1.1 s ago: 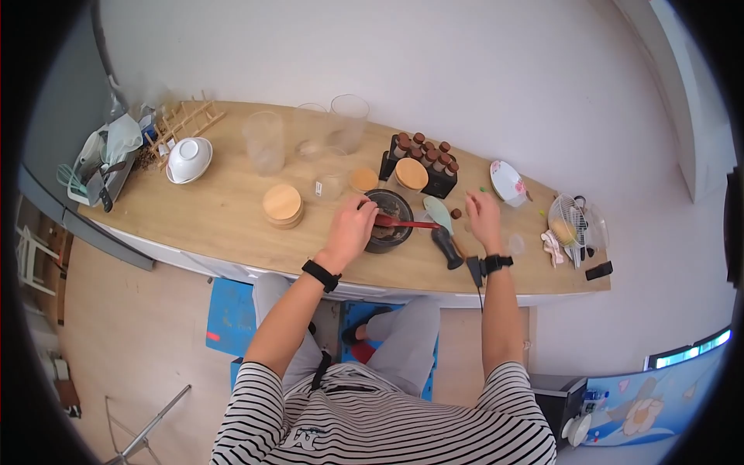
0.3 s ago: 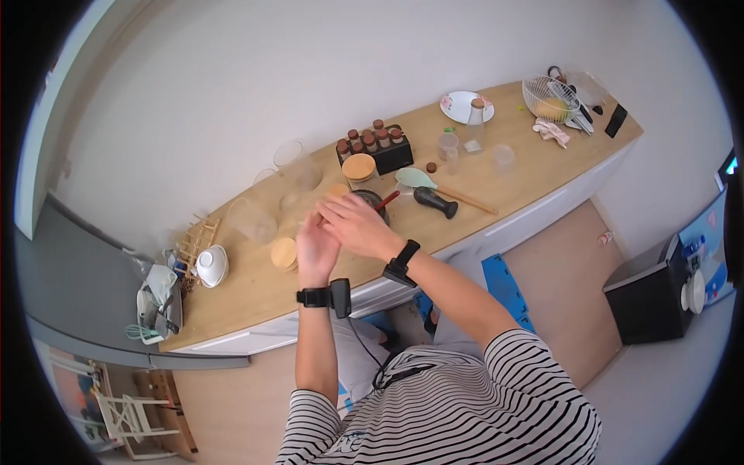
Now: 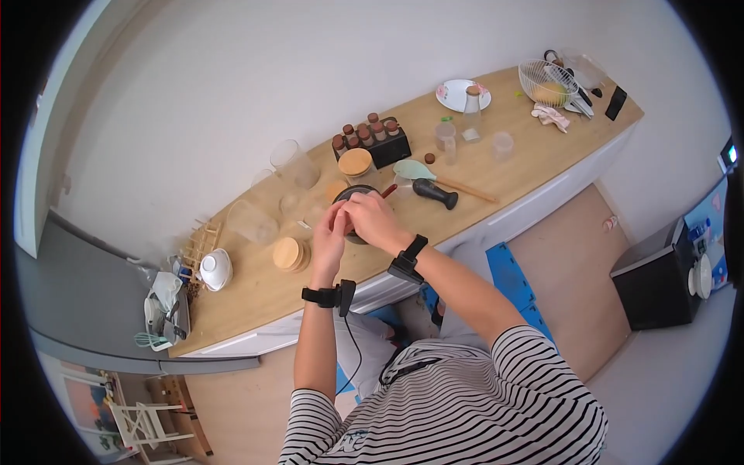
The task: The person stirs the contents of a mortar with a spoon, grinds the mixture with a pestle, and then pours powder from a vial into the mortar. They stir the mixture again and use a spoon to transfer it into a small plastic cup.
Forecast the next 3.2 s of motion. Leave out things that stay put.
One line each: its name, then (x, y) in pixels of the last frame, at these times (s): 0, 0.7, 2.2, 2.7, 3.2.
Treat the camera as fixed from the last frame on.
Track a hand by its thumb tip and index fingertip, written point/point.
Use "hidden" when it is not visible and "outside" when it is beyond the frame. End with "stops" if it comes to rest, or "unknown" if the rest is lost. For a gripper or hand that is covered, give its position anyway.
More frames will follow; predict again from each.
red spoon: (386, 193) (377, 202) (332, 203) (342, 204) (340, 209)
black pestle: (435, 193) (432, 189) (371, 194) (370, 208) (367, 207)
left hand: (343, 212)/(345, 202) (364, 216)/(358, 205) (315, 209)/(311, 207) (313, 210)/(309, 208) (314, 216)/(312, 218)
right hand: (346, 216)/(345, 213) (437, 201)/(443, 188) (375, 202)/(373, 191) (374, 207)/(363, 198) (368, 210)/(361, 193)

